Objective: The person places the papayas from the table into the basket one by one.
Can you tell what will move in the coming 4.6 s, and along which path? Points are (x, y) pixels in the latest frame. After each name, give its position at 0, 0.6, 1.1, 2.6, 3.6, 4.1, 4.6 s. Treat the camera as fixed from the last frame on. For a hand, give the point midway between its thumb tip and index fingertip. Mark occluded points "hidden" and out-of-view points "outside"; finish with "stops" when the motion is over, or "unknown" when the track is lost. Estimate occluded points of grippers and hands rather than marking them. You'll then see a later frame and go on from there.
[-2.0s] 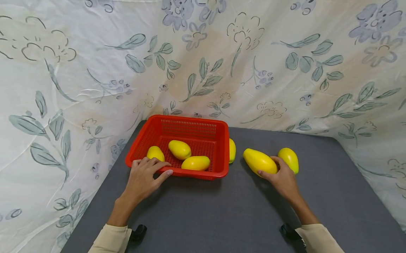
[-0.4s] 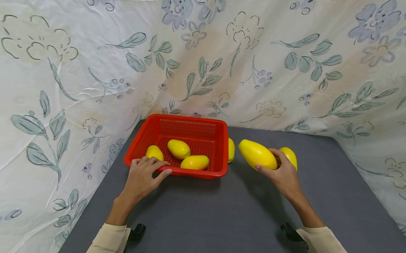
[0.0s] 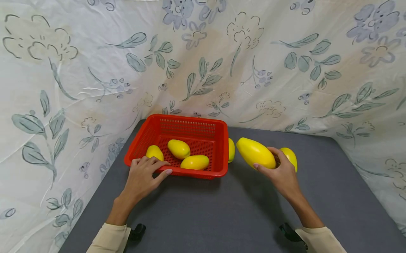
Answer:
large yellow papaya: (256, 154) (251, 153) (243, 151) (202, 155) (189, 144) stops
right hand: (263, 156) (258, 155) (251, 153) (219, 155) (247, 152) (261, 151) (274, 150)

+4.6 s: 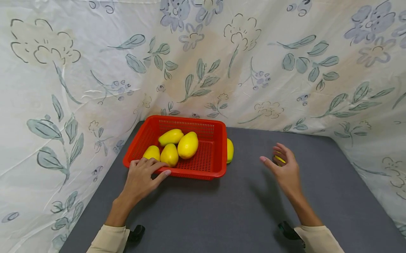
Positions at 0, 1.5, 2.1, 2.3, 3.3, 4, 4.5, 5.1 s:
yellow papaya with green tip: (281, 160) (281, 160) (284, 159) (284, 159) (285, 159) (278, 156) (272, 151) (260, 147)
right hand: (272, 151) (290, 155) (290, 157) (290, 158) (290, 158) (284, 153) (276, 148) (264, 145)

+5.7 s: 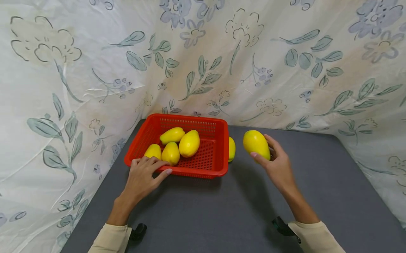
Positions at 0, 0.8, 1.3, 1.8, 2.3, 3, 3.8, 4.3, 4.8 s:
yellow papaya with green tip: (256, 145) (243, 145) (233, 146) (210, 159) (192, 162) stops
right hand: (260, 142) (247, 143) (236, 144) (230, 146) (236, 147) (242, 147) (248, 145) (248, 145) (244, 143)

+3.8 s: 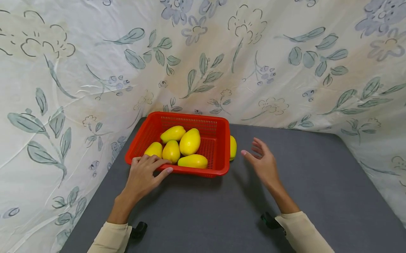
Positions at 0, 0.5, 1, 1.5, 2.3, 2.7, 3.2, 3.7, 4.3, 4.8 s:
right hand: (250, 145) (250, 145) (246, 143) (239, 142) (234, 143) (233, 144) (237, 145) (240, 146) (246, 144) (245, 141)

